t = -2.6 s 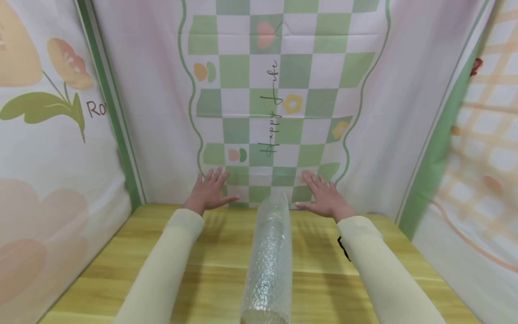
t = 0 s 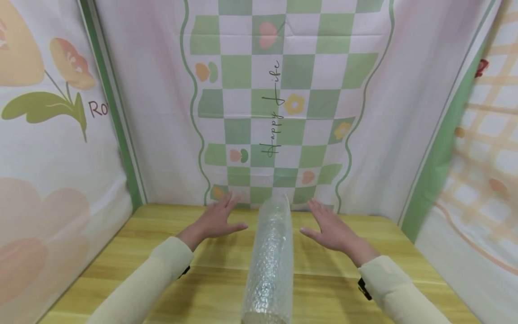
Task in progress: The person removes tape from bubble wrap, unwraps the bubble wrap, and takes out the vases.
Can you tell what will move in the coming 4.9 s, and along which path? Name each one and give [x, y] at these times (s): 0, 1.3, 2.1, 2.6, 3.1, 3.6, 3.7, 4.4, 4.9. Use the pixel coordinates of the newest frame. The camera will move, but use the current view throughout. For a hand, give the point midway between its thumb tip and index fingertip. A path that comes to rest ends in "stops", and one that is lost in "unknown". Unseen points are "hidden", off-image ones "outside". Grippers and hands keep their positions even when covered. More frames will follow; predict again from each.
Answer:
left hand: [254, 210] [258, 233] [266, 241] [269, 240] [274, 240] [277, 238] [277, 237] [277, 238] [274, 240]
right hand: [315, 215] [310, 236] [305, 250] [301, 256] [297, 264] [293, 267] [292, 267] unknown

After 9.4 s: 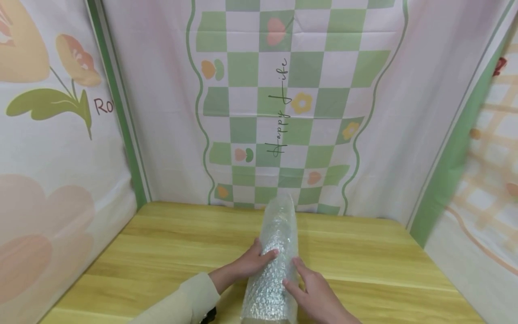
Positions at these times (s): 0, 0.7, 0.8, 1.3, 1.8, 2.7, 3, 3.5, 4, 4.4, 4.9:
right hand: [298, 267] [301, 251] stops

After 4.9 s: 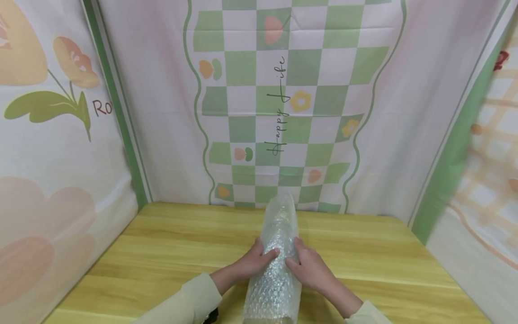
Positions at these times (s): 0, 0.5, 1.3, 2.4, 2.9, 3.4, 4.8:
right hand: [302, 246] [302, 245] [302, 244] [303, 240] [305, 233] stops

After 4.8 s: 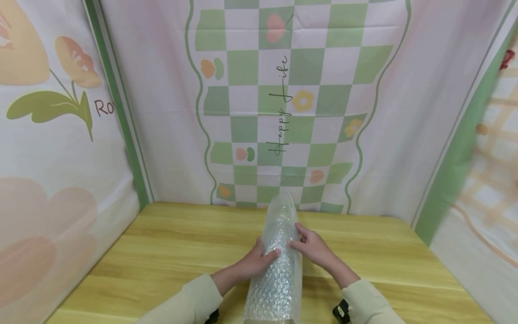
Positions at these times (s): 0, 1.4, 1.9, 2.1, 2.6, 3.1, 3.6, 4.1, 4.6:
right hand: [304, 232] [305, 231] [305, 230] [306, 230] [306, 230] [307, 231] [307, 230] [307, 230] [309, 223]

